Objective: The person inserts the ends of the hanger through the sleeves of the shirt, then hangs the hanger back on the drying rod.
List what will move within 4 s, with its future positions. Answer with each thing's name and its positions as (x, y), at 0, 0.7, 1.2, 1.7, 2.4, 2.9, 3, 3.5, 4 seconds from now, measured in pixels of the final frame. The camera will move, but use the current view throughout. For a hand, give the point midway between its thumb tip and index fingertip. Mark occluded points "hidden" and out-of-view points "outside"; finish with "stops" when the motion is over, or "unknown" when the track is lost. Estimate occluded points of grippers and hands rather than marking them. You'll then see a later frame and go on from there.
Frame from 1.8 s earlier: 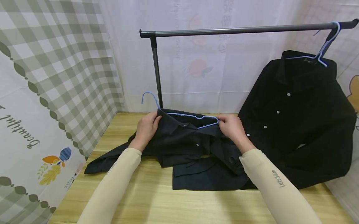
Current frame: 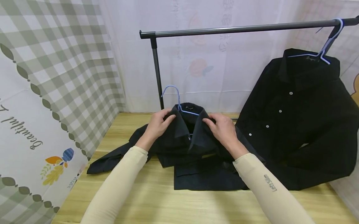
dark navy button-up shirt: (182, 148) (182, 143) (182, 145) (182, 153) (183, 138) (183, 136) (183, 136) (185, 145) (183, 149)
light blue wire hanger: (181, 110) (199, 99) (195, 106) (181, 114) (165, 97) (158, 95) (158, 94) (170, 105) (171, 111)
left hand: (178, 115) (148, 115) (147, 122) (170, 120) (155, 106) (150, 105) (150, 105) (160, 113) (161, 117)
right hand: (209, 119) (226, 113) (223, 116) (209, 121) (226, 120) (229, 129) (229, 129) (222, 117) (213, 131)

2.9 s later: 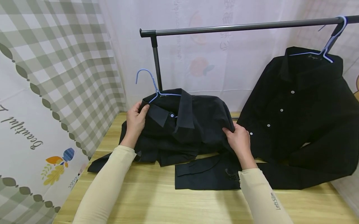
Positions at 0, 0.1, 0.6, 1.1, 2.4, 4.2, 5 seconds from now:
dark navy button-up shirt: (184, 136) (184, 136) (186, 144) (184, 149) (191, 143) (198, 136) (200, 137)
light blue wire hanger: (159, 94) (158, 93) (170, 105) (172, 110) (216, 108) (256, 96) (252, 97)
left hand: (151, 104) (151, 104) (160, 112) (161, 116) (150, 130) (132, 122) unknown
right hand: (230, 128) (231, 128) (223, 116) (214, 131) (248, 140) (264, 134) (262, 134)

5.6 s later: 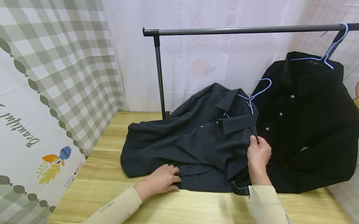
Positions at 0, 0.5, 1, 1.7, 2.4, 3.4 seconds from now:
dark navy button-up shirt: (199, 141) (198, 140) (201, 140) (197, 137) (194, 135) (193, 126)
light blue wire hanger: (249, 100) (247, 99) (250, 101) (245, 95) (237, 87) (214, 67)
left hand: (182, 188) (178, 181) (130, 148) (123, 157) (138, 133) (166, 101)
right hand: (258, 136) (256, 136) (259, 138) (256, 132) (252, 128) (240, 112)

